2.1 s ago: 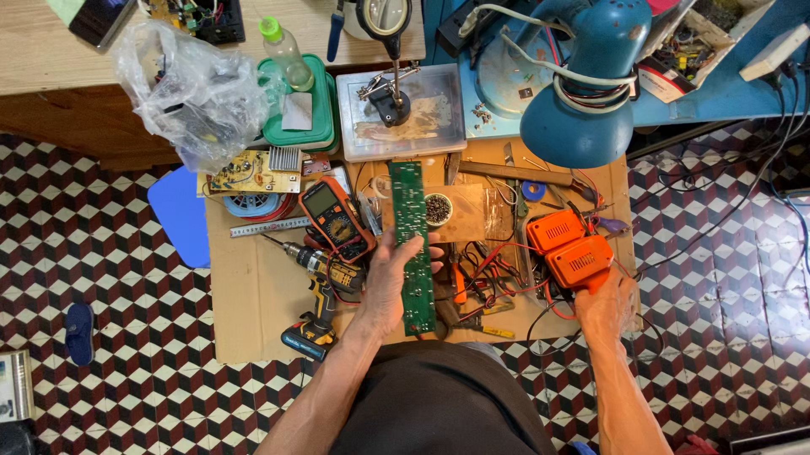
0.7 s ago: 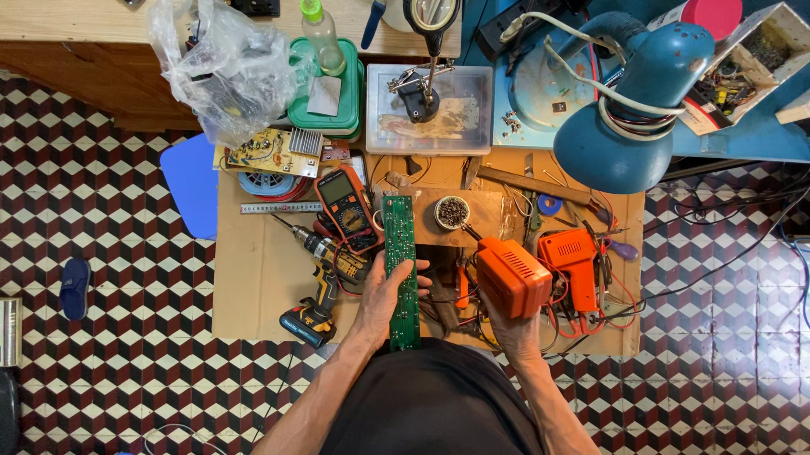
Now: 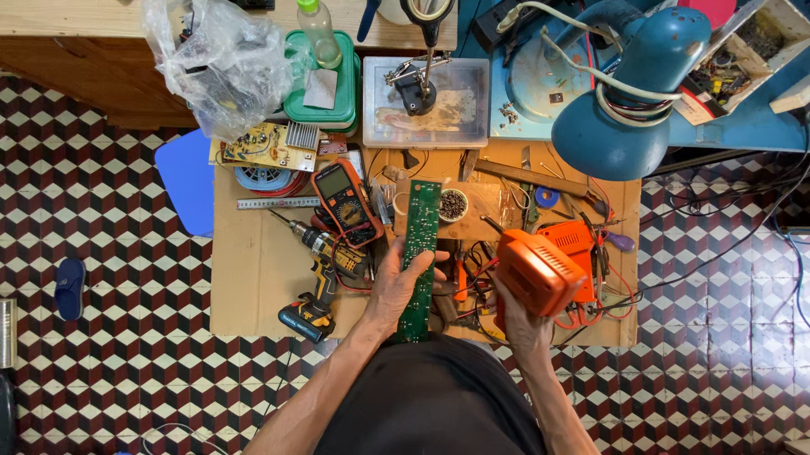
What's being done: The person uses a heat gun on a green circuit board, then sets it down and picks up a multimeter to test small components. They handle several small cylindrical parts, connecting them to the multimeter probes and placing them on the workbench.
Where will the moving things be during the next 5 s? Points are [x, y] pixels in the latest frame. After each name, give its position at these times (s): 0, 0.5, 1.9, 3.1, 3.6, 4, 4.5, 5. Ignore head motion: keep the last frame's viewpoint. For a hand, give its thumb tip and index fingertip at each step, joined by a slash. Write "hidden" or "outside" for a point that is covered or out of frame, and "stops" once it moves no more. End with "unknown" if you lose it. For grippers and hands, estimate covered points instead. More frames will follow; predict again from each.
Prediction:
long green circuit board: [419, 259] [474, 267] [509, 251] [478, 267] [484, 277] stops
orange soldering gun: [538, 274] [587, 333] [617, 346] [572, 331] [580, 338] [576, 340] [569, 338] [569, 335]
left hand: [428, 253]/[428, 241] [488, 260]/[489, 250] [503, 269]/[509, 240] [489, 259]/[492, 252] [497, 260]/[505, 254] [494, 269]/[500, 257] [495, 267]/[494, 259] [493, 265]/[492, 257]
right hand: [498, 286]/[519, 264] [541, 334]/[536, 323] [571, 333]/[564, 327] [531, 329]/[526, 322] [536, 336]/[532, 323] [530, 337]/[524, 333] stops

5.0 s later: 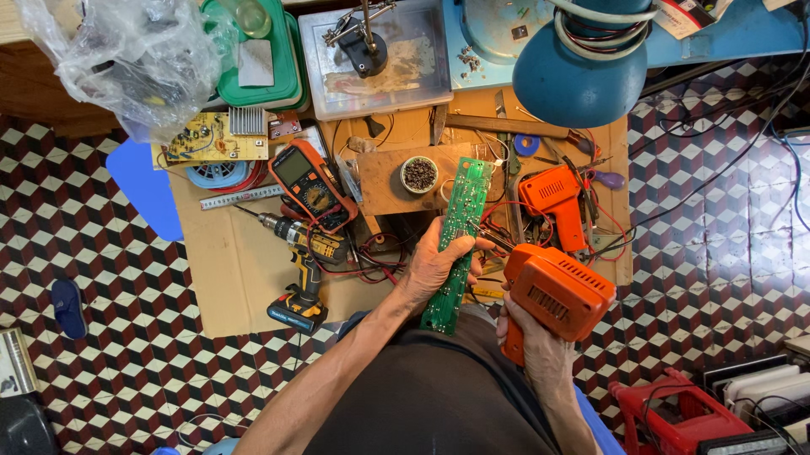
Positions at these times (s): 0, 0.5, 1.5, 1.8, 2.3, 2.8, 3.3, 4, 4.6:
orange soldering gun: [557, 294] [556, 292] [557, 293] [561, 293] [558, 293] [563, 288] [563, 272] [567, 265] [571, 257]
right hand: [511, 301]/[509, 295] [511, 299]/[508, 293] [512, 302]/[510, 296] [522, 298]/[515, 286] [512, 300]/[507, 298] [519, 298]/[515, 289] [530, 282]/[514, 280] [540, 278]/[522, 281] [543, 274]/[529, 276]

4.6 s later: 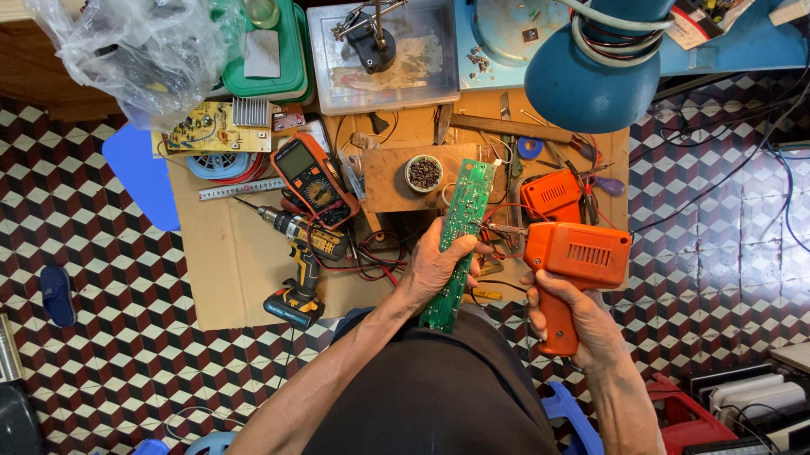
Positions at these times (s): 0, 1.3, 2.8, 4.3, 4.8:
long green circuit board: [458, 245] [415, 240] [368, 241] [398, 228] [462, 212]
orange soldering gun: [573, 262] [599, 223] stops
left hand: [472, 235]/[471, 227] [421, 225]/[428, 222] [365, 217]/[383, 224] [386, 213]/[421, 212] [457, 252]/[441, 179]
right hand: [545, 278]/[530, 279] [584, 247]/[627, 235] [521, 135]/[512, 136] [509, 175]/[496, 171] [513, 190]/[503, 196]

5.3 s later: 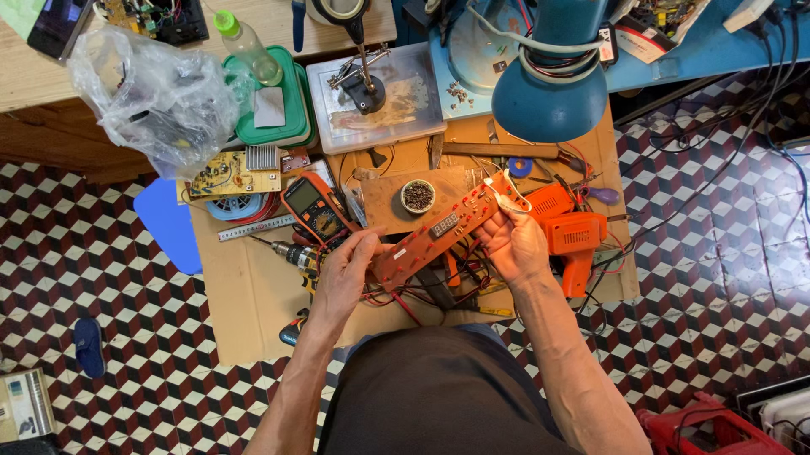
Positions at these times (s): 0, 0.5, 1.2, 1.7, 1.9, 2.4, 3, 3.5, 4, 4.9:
long green circuit board: [440, 230] [456, 219] [456, 216] [441, 222] [435, 219] [440, 224] [442, 224] [447, 236] [359, 301] [263, 272]
left hand: [368, 236]/[384, 229] [375, 236]/[397, 233] [400, 244]/[401, 227] [387, 244]/[391, 237] [379, 241]/[384, 234] [368, 241]/[376, 234] [371, 239]/[378, 233] [360, 246]/[373, 240] [277, 283]/[291, 273] [287, 258]/[291, 263]
right hand: [506, 198]/[492, 192] [527, 194]/[515, 185] [531, 197]/[516, 189] [521, 195]/[503, 189] [518, 196]/[541, 165] [548, 177]/[524, 186] [549, 178]/[524, 189] [547, 195]/[524, 203] [376, 305]/[381, 322] [425, 317]/[423, 319]

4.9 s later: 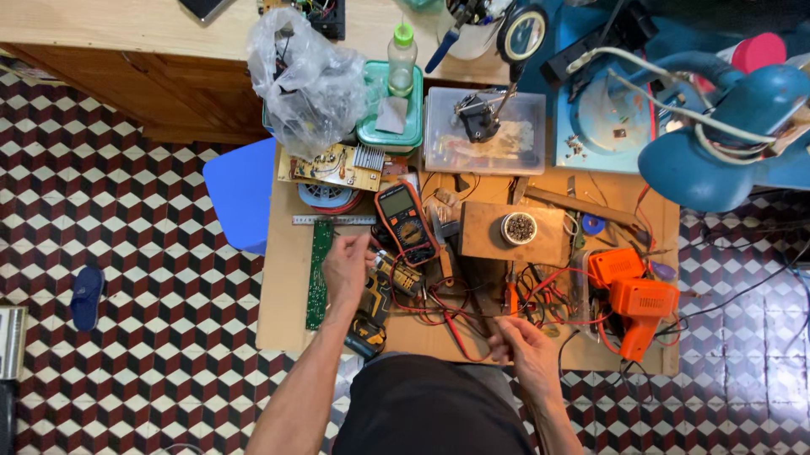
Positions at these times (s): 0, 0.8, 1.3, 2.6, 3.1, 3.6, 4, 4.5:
orange digital multimeter: [406, 224] [393, 211] [408, 217] [427, 220] [525, 223] [524, 221] [549, 208] [552, 204]
small white cup of metal parts: [518, 227] [518, 227] [518, 227] [609, 230] [736, 198] [752, 145] [782, 124] [782, 124]
left hand: [365, 240]/[363, 245] [399, 226]/[390, 220] [406, 214]/[378, 212] [416, 230]/[412, 220] [519, 219]/[507, 215] [517, 215]/[506, 213] [546, 204]/[534, 202] [534, 192]/[529, 199]
right hand: [506, 322]/[496, 324] [470, 326]/[461, 324] [469, 327]/[460, 325] [595, 235]/[631, 216] [715, 196]/[755, 186] [724, 152]/[763, 138] [756, 183]/[758, 182] [566, 219]/[576, 206]

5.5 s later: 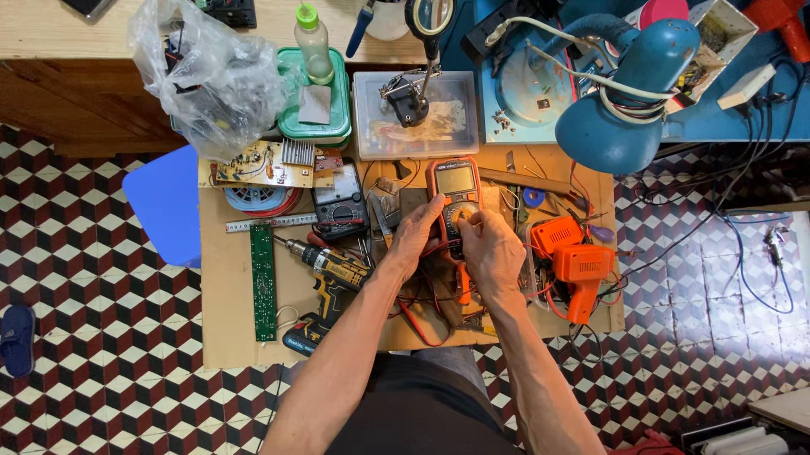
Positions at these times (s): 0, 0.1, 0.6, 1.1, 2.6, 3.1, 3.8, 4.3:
left hand: [438, 201]/[446, 206] [438, 200]/[447, 206] [441, 203]/[448, 207] [439, 202]/[443, 205] [433, 203]/[432, 197] [389, 257]/[385, 246] [418, 250]/[408, 253] [416, 264]/[433, 279]
right hand: [462, 222]/[476, 226] [461, 229]/[476, 223] [462, 226]/[473, 222] [463, 223]/[471, 219] [455, 232]/[443, 224] [519, 269]/[521, 257] [448, 324]/[440, 324] [499, 311]/[477, 308]

